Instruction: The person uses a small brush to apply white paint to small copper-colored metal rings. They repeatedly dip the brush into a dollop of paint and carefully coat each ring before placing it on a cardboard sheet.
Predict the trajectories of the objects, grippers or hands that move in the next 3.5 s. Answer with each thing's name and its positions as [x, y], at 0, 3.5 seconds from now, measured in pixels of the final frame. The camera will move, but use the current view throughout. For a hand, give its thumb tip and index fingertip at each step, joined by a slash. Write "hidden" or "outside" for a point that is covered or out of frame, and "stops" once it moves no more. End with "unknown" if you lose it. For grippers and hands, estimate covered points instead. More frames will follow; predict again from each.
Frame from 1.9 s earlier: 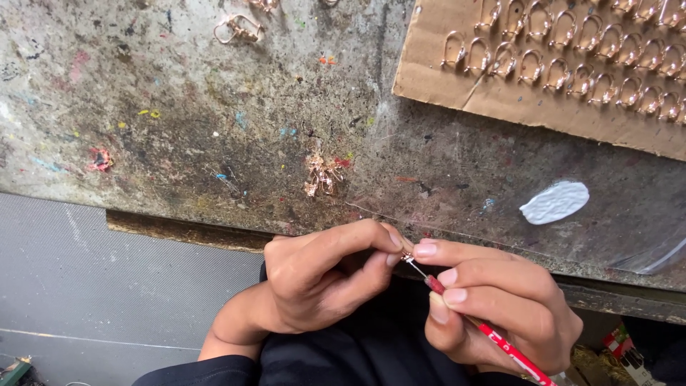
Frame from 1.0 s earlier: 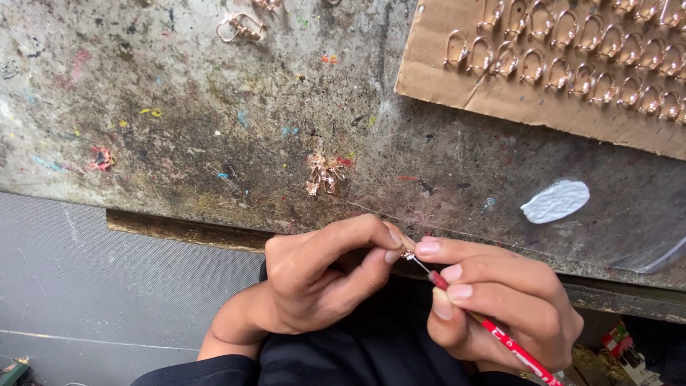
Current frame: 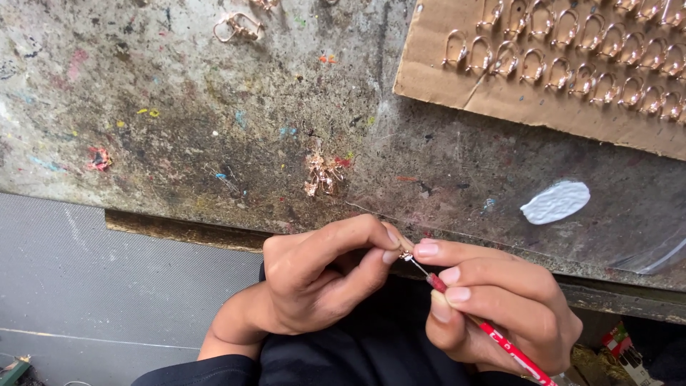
small copper-colored ring: [405, 255] [416, 329]
left hand: [389, 252]/[387, 241] [404, 314]/[403, 316]
right hand: [435, 297]/[459, 293] outside

